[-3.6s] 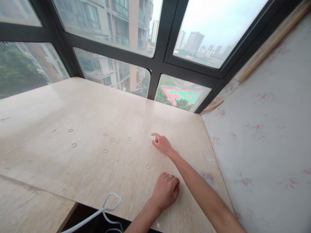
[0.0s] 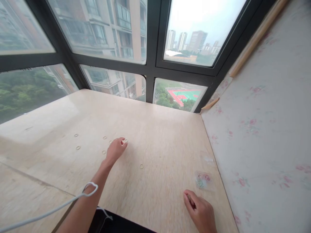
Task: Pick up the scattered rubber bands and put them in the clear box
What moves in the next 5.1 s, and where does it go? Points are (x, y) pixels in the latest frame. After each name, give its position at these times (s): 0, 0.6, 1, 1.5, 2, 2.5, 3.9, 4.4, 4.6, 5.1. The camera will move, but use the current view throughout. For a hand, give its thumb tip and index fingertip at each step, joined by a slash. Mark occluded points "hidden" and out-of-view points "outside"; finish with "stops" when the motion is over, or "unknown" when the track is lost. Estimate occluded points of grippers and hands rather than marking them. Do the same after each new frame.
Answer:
yellow rubber band: (126, 141) (126, 143) (153, 152) (204, 179) (206, 178) hidden hidden hidden hidden hidden
yellow rubber band: (76, 135) (76, 135) (76, 135) (76, 135) (76, 135) (76, 135) (76, 135) (77, 136) (83, 137) (98, 139)
left hand: (126, 142)/(125, 140) (124, 143)/(124, 144) (152, 152)/(151, 153) (200, 179)/(200, 181) (201, 178)/(201, 182) (200, 177)/(199, 181) (142, 192)/(142, 197) unknown
right hand: (187, 195)/(185, 195) (187, 196)/(185, 195) (187, 193)/(184, 194) (190, 196)/(186, 196) (191, 196)/(186, 196) (191, 195)/(187, 194) (85, 147)/(86, 143) (74, 142)/(76, 138) unknown

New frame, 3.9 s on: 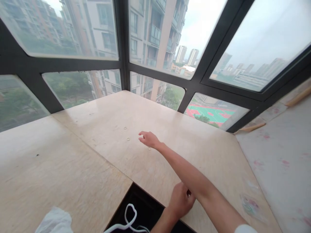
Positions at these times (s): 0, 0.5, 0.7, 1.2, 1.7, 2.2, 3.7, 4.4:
yellow rubber band: (125, 128) (126, 128) (130, 130) (142, 134) (190, 149) (266, 196) (263, 204) hidden
right hand: (140, 139)/(139, 136) (125, 132)/(126, 129) unknown

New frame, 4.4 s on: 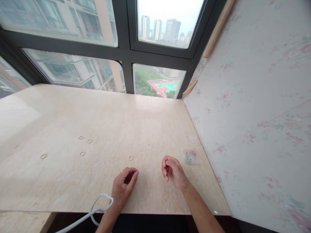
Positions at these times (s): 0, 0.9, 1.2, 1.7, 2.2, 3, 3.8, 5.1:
yellow rubber band: (131, 158) (131, 158) (131, 158) (131, 158) (130, 159) (140, 158) (198, 159) hidden
left hand: (138, 173)/(138, 175) (137, 173)/(137, 175) (136, 174)/(137, 175) (131, 160)/(131, 156) (130, 159)/(131, 162) (139, 158)/(140, 161) (197, 159)/(196, 161) (135, 169)/(134, 178)
right hand: (165, 162)/(165, 167) (158, 164)/(156, 165) (155, 170)/(157, 174) (152, 185)/(159, 195) (148, 204)/(164, 202) (146, 203)/(158, 206) (149, 200)/(155, 199) (130, 164)/(126, 165)

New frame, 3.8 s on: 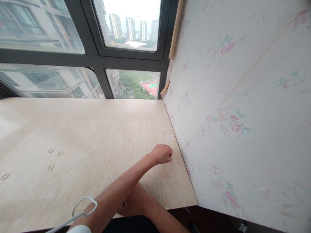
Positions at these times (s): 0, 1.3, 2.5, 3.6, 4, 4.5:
yellow rubber band: (51, 168) (51, 168) (81, 161) (170, 154) hidden hidden
left hand: (168, 157)/(169, 159) (106, 176)/(106, 185) (103, 176)/(100, 190) (102, 173)/(91, 187) (99, 172)/(87, 186) (58, 159)/(58, 157)
right hand: (116, 205)/(122, 203) (94, 173)/(92, 174) (79, 163)/(80, 163) (171, 155)/(171, 158) (158, 167)/(159, 169) (147, 177)/(150, 175)

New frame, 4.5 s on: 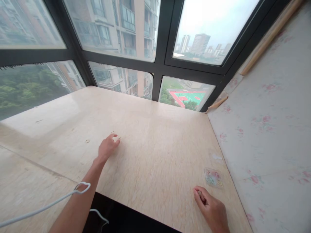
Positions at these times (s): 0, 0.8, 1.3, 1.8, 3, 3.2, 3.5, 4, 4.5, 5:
yellow rubber band: (119, 138) (125, 143) (166, 149) (220, 174) hidden hidden hidden hidden hidden hidden
yellow rubber band: (113, 133) (113, 133) (113, 133) (113, 133) (113, 133) (113, 133) (113, 133) (114, 134) (135, 140) (204, 167)
left hand: (119, 140)/(118, 138) (125, 142)/(123, 143) (167, 151)/(164, 152) (221, 174)/(219, 177) (160, 159)/(159, 161) (154, 160)/(154, 163) (151, 162)/(154, 163) (149, 163)/(149, 169) (148, 159)/(153, 159) (150, 157)/(152, 157)
right hand: (197, 192)/(195, 191) (197, 191)/(194, 191) (198, 191)/(194, 191) (200, 191)/(195, 189) (196, 185)/(189, 186) (178, 166)/(171, 176) (130, 136)/(127, 137) (114, 136)/(116, 137) (134, 143)/(134, 141) (203, 167)/(203, 171)

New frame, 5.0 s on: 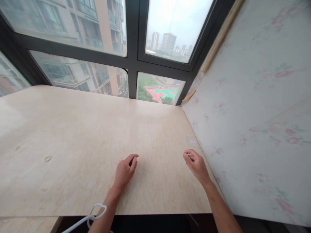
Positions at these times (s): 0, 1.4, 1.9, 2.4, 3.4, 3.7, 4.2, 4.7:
yellow rubber band: (48, 159) hidden (46, 162) (81, 149) (200, 161) (200, 161) hidden hidden
left hand: (135, 158)/(138, 158) (63, 158)/(58, 152) (44, 163)/(43, 166) (80, 151)/(78, 152) (198, 157)/(202, 160) (197, 156)/(202, 157) (165, 156)/(167, 157) (163, 156)/(164, 159)

